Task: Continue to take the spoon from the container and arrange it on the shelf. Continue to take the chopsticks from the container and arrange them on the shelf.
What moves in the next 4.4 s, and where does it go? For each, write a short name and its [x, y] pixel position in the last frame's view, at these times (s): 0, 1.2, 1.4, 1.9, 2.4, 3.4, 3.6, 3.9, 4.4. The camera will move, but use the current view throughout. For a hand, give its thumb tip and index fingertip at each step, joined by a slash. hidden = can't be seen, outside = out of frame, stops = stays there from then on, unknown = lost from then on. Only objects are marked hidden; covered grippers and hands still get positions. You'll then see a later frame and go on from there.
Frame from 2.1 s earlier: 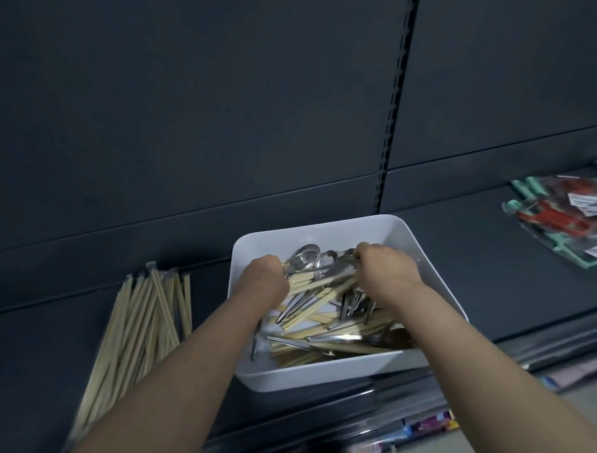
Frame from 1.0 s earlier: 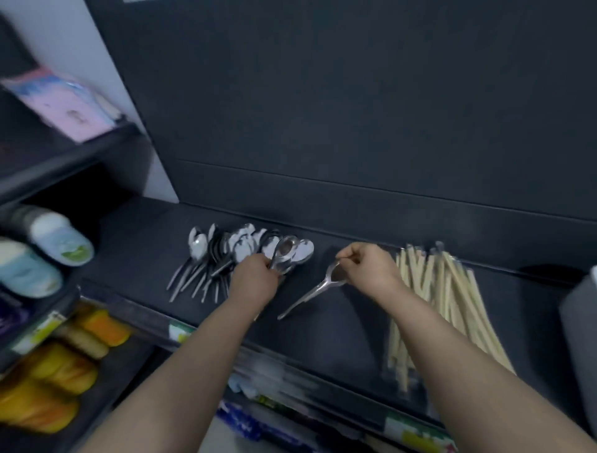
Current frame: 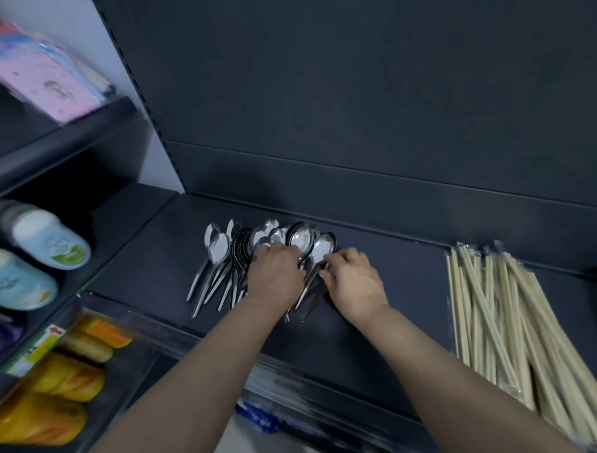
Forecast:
bunch of wrapped chopsticks: hidden hidden hidden hidden outside outside outside [521, 331] hidden
bunch of wrapped chopsticks: hidden hidden hidden hidden hidden outside outside [571, 344] hidden
left hand: [301, 267]/[297, 251] outside outside outside outside outside outside [529, 319]/[506, 307] outside
right hand: [323, 267]/[326, 257] outside outside outside outside outside outside [574, 327]/[565, 330] outside

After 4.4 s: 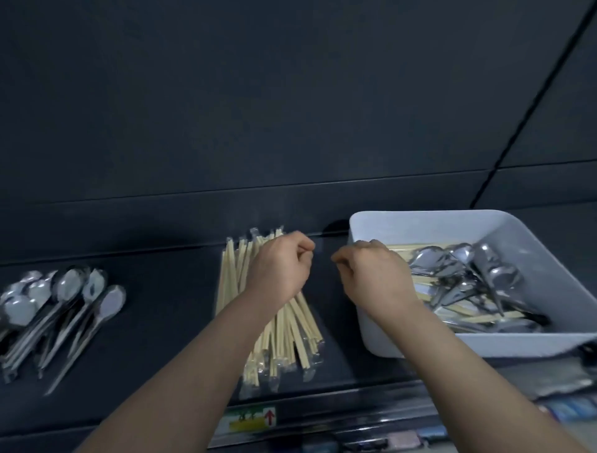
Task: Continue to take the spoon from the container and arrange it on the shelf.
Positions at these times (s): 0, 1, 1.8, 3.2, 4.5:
bunch of metal spoons: hidden hidden [450, 249] [424, 223] [18, 312]
metal spoon: hidden hidden hidden [484, 248] [77, 318]
left hand: [305, 249]/[313, 245] [432, 311]/[432, 311] [433, 248]/[437, 254] [414, 236]/[422, 242] [35, 324]/[32, 334]
right hand: [343, 259]/[331, 256] [504, 277]/[484, 271] [516, 282]/[494, 278] [483, 259]/[481, 254] [74, 323]/[73, 325]

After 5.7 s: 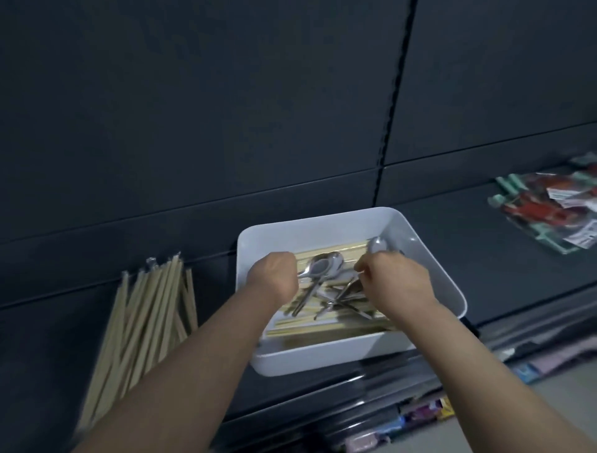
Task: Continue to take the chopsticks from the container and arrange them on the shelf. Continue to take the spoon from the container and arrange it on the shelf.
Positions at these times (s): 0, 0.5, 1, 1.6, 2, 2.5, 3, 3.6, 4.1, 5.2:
bunch of metal spoons: [306, 272] [318, 253] [317, 272] [317, 261] [338, 251] [310, 236] [220, 218] [7, 299] outside hidden
metal spoon: hidden hidden hidden hidden hidden [333, 275] [275, 239] [79, 294] outside hidden
left hand: [282, 272]/[288, 271] [305, 256]/[301, 261] [308, 280]/[300, 267] [302, 262]/[294, 261] [334, 260]/[323, 262] [298, 247]/[297, 257] [212, 242]/[221, 246] [3, 328]/[8, 327] outside [228, 263]/[241, 259]
right hand: [369, 269]/[355, 266] [374, 268]/[363, 260] [346, 283]/[352, 281] [349, 293]/[367, 282] [385, 268]/[376, 267] [330, 294]/[336, 289] [309, 228]/[292, 233] [107, 289]/[98, 286] outside [280, 269]/[274, 266]

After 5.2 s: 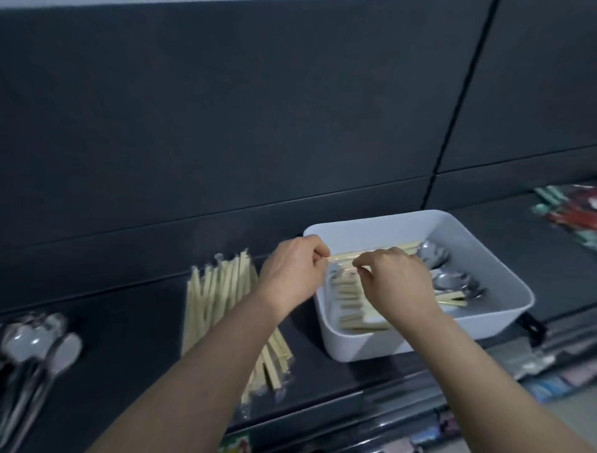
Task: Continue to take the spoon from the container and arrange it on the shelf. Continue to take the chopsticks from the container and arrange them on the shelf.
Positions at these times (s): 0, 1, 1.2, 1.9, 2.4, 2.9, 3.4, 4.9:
bunch of wrapped chopsticks: hidden [371, 238] [369, 261] [364, 210] [345, 200] [224, 285] [204, 331] hidden
bunch of wrapped chopsticks: hidden hidden hidden [380, 268] [387, 219] [288, 269] [244, 322] hidden
left hand: [318, 255]/[327, 253] [351, 244]/[352, 245] [369, 267]/[359, 256] [351, 224]/[354, 224] [339, 217]/[347, 215] [222, 301]/[231, 300] [196, 328]/[195, 319] [383, 268]/[386, 267]
right hand: [364, 262]/[354, 260] [432, 251]/[414, 251] [427, 240]/[410, 240] [402, 254]/[390, 253] [405, 219]/[400, 219] [293, 268]/[298, 277] [244, 321]/[251, 322] [474, 271]/[451, 264]

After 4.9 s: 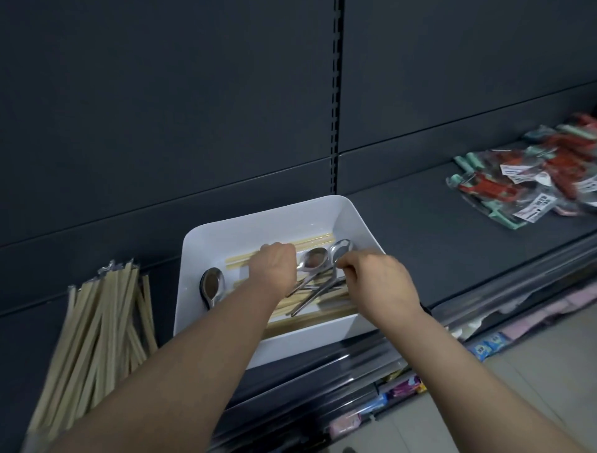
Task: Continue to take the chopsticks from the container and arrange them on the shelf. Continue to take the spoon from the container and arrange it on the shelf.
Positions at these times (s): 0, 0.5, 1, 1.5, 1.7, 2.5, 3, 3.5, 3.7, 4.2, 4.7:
bunch of metal spoons: [303, 265] [316, 247] [300, 253] [265, 246] [240, 226] outside outside hidden hidden hidden hidden
metal spoon: [322, 288] [322, 288] [319, 291] [307, 274] [299, 237] outside outside outside stops
metal spoon: hidden hidden hidden hidden hidden hidden hidden [338, 281] [338, 281] [316, 285] [296, 252]
left hand: [278, 264]/[286, 261] [316, 252]/[306, 259] [293, 263]/[284, 271] [260, 250]/[260, 263] [234, 234]/[239, 245] outside outside outside [100, 289]/[118, 282] [296, 283]/[301, 278] [278, 263]/[276, 262]
right hand: [354, 264]/[335, 257] [352, 262]/[338, 261] [352, 271]/[341, 271] [316, 282]/[315, 262] [304, 258]/[299, 252] outside outside [33, 343]/[33, 334] [164, 302]/[157, 304] [347, 253]/[331, 248] [340, 251]/[325, 245]

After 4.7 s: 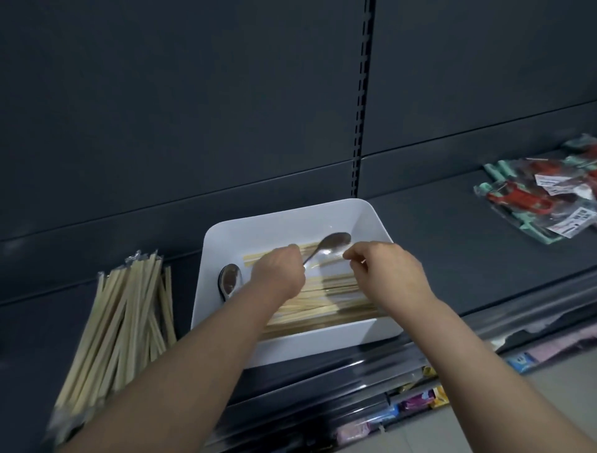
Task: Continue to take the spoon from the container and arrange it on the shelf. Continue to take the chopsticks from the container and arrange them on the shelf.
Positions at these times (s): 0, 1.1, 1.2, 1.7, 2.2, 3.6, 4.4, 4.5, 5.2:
metal spoon: [313, 254] [211, 252] [208, 253] [188, 267] [183, 260] outside hidden hidden hidden
metal spoon: [229, 291] [229, 303] [222, 300] [231, 293] [234, 273] outside hidden hidden hidden
left hand: [294, 263]/[293, 262] [190, 270]/[185, 277] [186, 271]/[183, 279] [167, 287]/[163, 296] [161, 279]/[159, 287] outside [33, 305]/[49, 304] [90, 286]/[105, 287] [292, 265]/[287, 250]
right hand: [358, 255]/[343, 249] [226, 316]/[234, 320] [215, 309]/[227, 316] [233, 280]/[240, 266] [235, 231]/[238, 237] outside [92, 311]/[93, 308] [161, 297]/[158, 300] [341, 267]/[331, 265]

